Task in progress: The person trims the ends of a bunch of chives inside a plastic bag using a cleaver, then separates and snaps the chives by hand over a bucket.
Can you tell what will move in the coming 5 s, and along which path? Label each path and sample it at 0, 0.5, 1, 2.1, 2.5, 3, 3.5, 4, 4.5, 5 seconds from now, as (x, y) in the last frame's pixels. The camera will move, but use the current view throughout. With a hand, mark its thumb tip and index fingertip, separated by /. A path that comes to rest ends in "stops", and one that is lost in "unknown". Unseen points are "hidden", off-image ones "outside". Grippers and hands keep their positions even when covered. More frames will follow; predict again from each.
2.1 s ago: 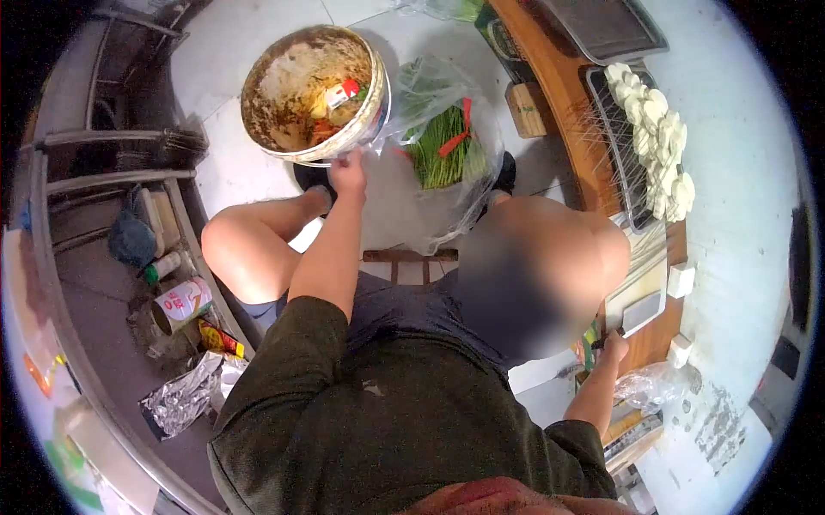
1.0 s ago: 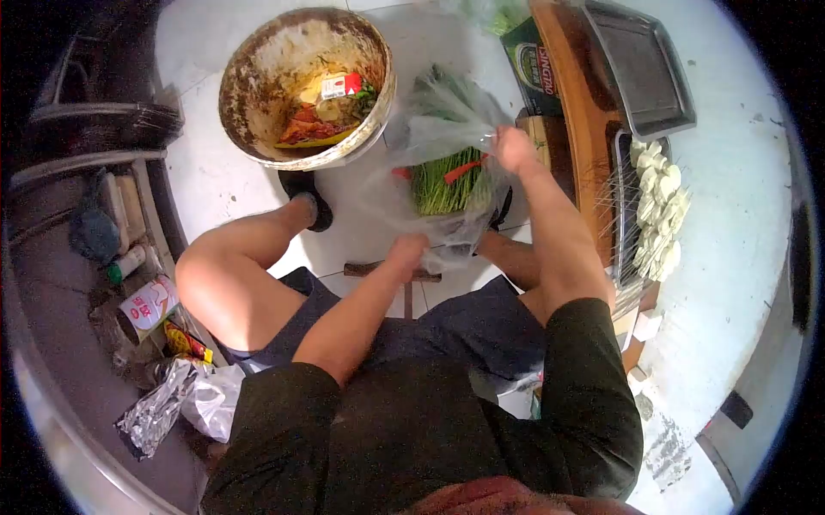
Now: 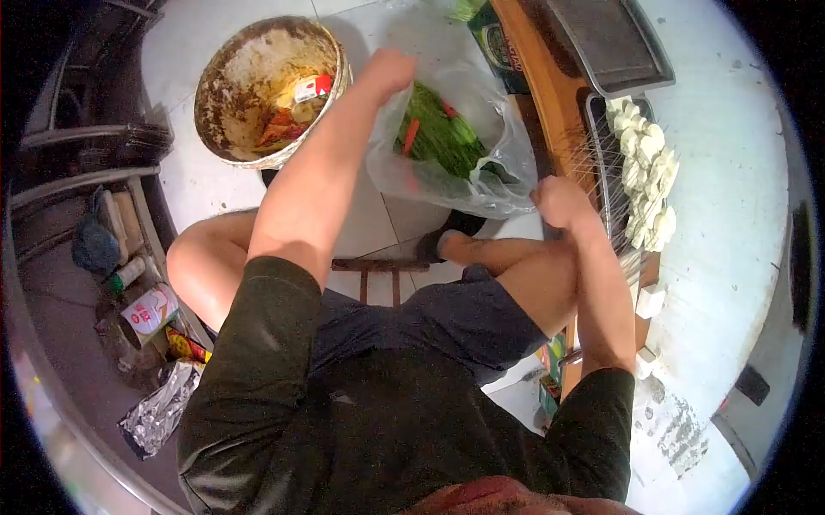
clear plastic bag of red-tied chives: (446, 139) (441, 122) (439, 126) (400, 106) (438, 121) stops
empty rectangular metal tray: (610, 39) (610, 39) (610, 39) (610, 39) (610, 39) (610, 39) (610, 39) (610, 39) (601, 28) (600, 25)
left hand: (411, 64)/(405, 68) (412, 163)/(410, 142) (393, 82)/(383, 66) (318, 168)/(337, 144) (320, 169)/(337, 150) (326, 156)/(336, 138) (337, 152)/(348, 135) (344, 148)/(354, 132) (358, 148)/(366, 136) (356, 151)/(378, 130)
right hand: (535, 192)/(547, 197) (442, 150)/(442, 141) (442, 207)/(449, 200) (368, 9)/(371, 11) (425, 107)/(437, 100) (414, 107)/(426, 100) (416, 105)/(428, 94) (478, 90)/(483, 94) (629, 93)/(614, 102) (605, 83)/(602, 92)

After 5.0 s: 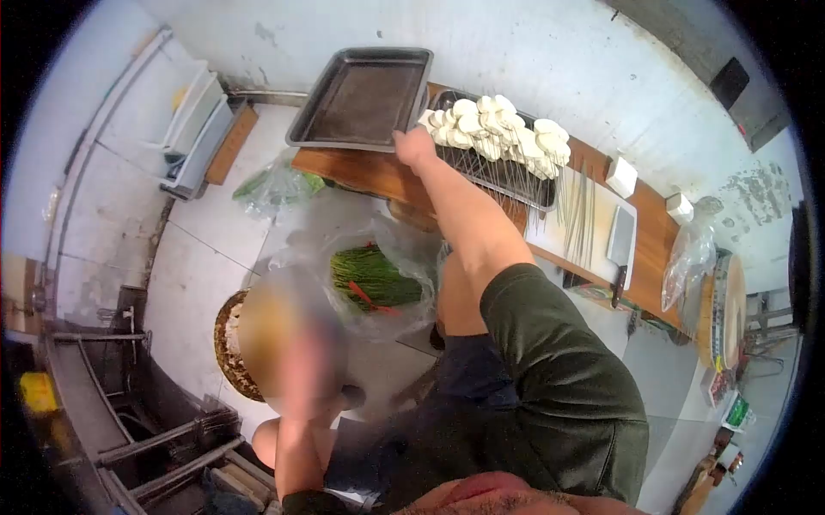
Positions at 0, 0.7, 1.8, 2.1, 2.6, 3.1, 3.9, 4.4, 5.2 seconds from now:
empty rectangular metal tray: (363, 99) (287, 219) (237, 311) (243, 311) (242, 310) (248, 309) (274, 270) (345, 259) (311, 241)
tray of skewered white slices: (495, 147) (495, 147) (496, 154) (497, 153) (499, 157) (550, 169) (685, 309) (680, 290) (683, 312)
left hand: (318, 347)/(317, 329) (320, 336)/(302, 317) (233, 409)/(236, 397) (235, 415)/(239, 399) (236, 419)/(241, 400) (238, 419)/(244, 397) (245, 383)/(254, 362) (266, 347)/(272, 331) (254, 344)/(261, 331)
right hand: (398, 138)/(407, 142) (368, 285)/(377, 271) (550, 191)/(548, 196) (547, 192)/(550, 199) (558, 194)/(559, 191) (593, 223)/(593, 216) (679, 364)/(676, 358) (649, 337)/(656, 341) (676, 350)/(668, 352)

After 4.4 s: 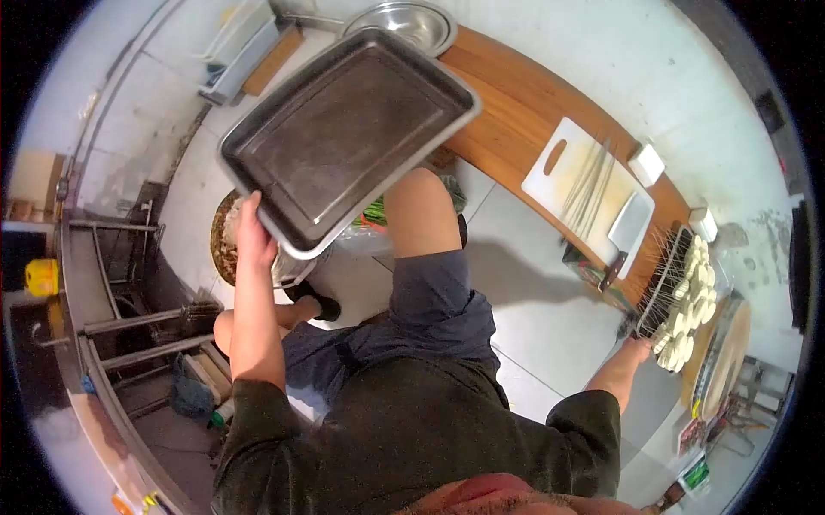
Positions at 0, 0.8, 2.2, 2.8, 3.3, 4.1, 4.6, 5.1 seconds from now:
empty rectangular metal tray: (348, 139) (315, 113) (127, 237) (135, 264) (119, 225) (510, 128) (477, 130) (477, 130)
left hand: (257, 193)/(268, 186) (248, 193)/(258, 184) (133, 298)/(148, 263) (144, 306)/(155, 270) (139, 289)/(154, 255) (175, 259)/(180, 259) (188, 239)/(191, 240) (198, 235)/(197, 233)
right hand: (636, 333)/(642, 340) (660, 336)/(650, 339) (168, 187)/(130, 185) (167, 216)/(134, 221) (197, 190)/(178, 178) (479, 172)/(493, 165) (370, 193)/(377, 187) (350, 215)/(355, 211)

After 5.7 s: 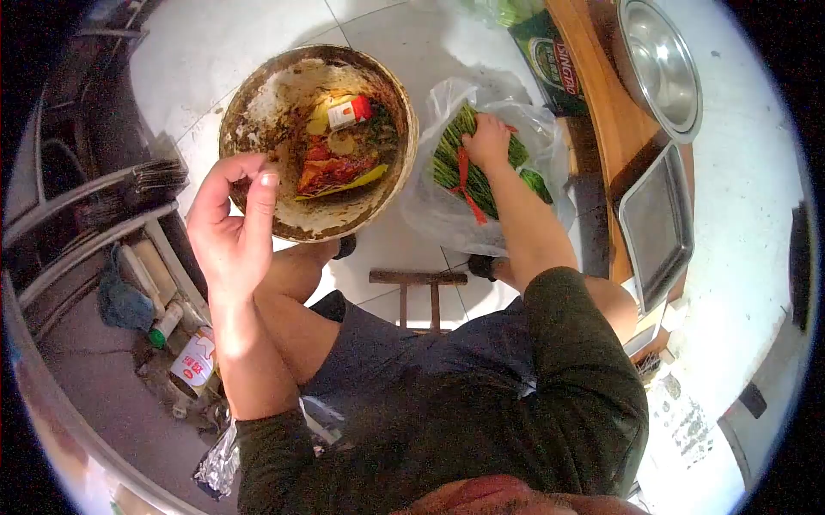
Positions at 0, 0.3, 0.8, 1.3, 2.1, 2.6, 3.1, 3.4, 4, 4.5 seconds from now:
handful of green chives: hidden (501, 155) (495, 148) (507, 148) (513, 156) (519, 174) (590, 224) (571, 299) (355, 361) (326, 394)
left hand: (266, 176)/(259, 163) (265, 183)/(257, 171) (260, 183)/(255, 165) (263, 183)/(252, 168) (251, 183)/(250, 172) (250, 186)/(250, 168) (265, 176)/(260, 154) (386, 246)/(377, 199) (369, 364)/(372, 330) (313, 385)/(334, 357)
right hand: (465, 137)/(476, 123) (471, 134)/(475, 119) (473, 129)/(484, 120) (480, 134)/(486, 124) (490, 135)/(495, 135) (523, 141)/(524, 145) (665, 169)/(653, 169) (711, 223)/(675, 192) (172, 277)/(213, 244) (275, 418)/(259, 383)

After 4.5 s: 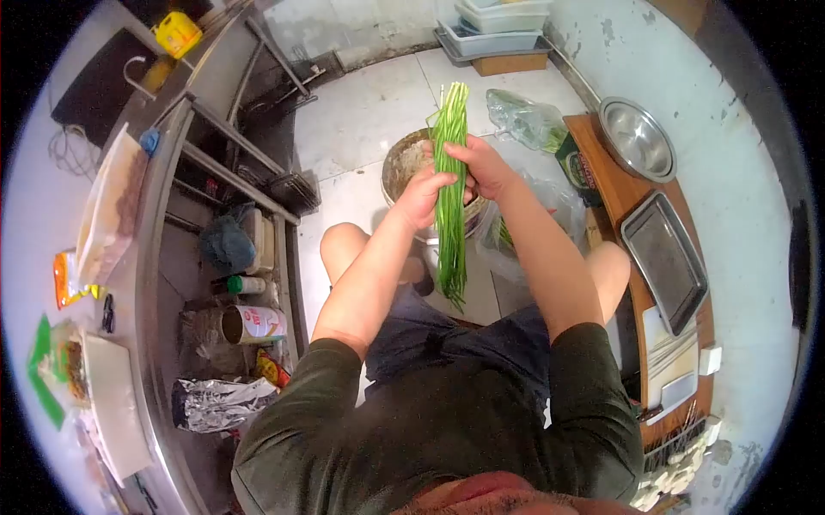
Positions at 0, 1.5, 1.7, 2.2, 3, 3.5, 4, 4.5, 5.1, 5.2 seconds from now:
handful of green chives: (451, 191) (510, 195) (510, 192) (522, 177) (523, 190) (518, 196) (522, 189) (517, 190) stops
left hand: (452, 174)/(464, 169) (475, 171)/(479, 144) (474, 167)/(479, 139) (452, 128)/(448, 125) (476, 144)/(474, 147) (485, 145)/(485, 149) (483, 143)/(483, 149) (467, 131)/(462, 134) (485, 156)/(483, 161) (487, 154)/(485, 161)
right hand: (448, 142)/(438, 149) (498, 161)/(488, 158) (501, 157)/(491, 156) (524, 148)/(517, 149) (509, 161)/(501, 158) (504, 165)/(495, 158) (507, 160)/(505, 160) (503, 167)/(499, 165) stops

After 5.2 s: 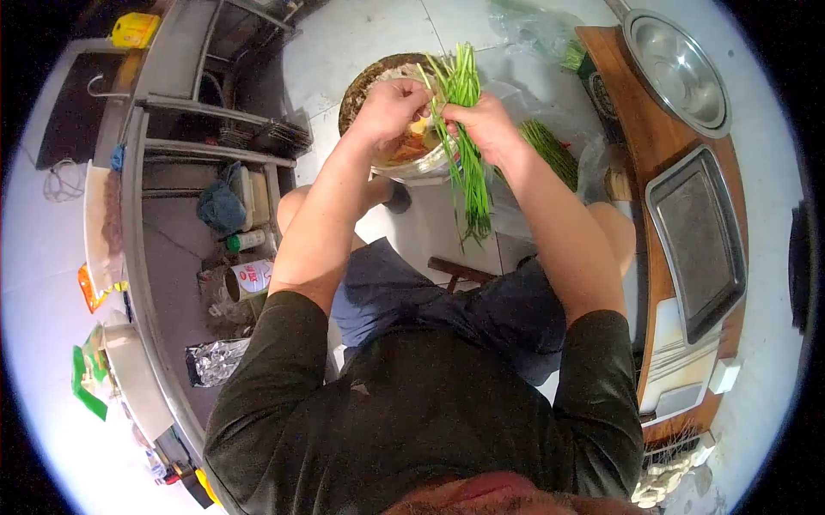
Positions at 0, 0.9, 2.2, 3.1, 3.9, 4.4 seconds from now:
left hand: (429, 94)/(430, 102) (389, 76)/(387, 68) (421, 95)/(429, 89) (409, 108)/(420, 96) (409, 96)/(409, 105) (387, 76)/(404, 88)
right hand: (442, 110)/(440, 105) (444, 113)/(440, 112) (439, 114)/(430, 111) (440, 113)/(428, 108) (433, 124)/(428, 121) (433, 124)/(431, 126)

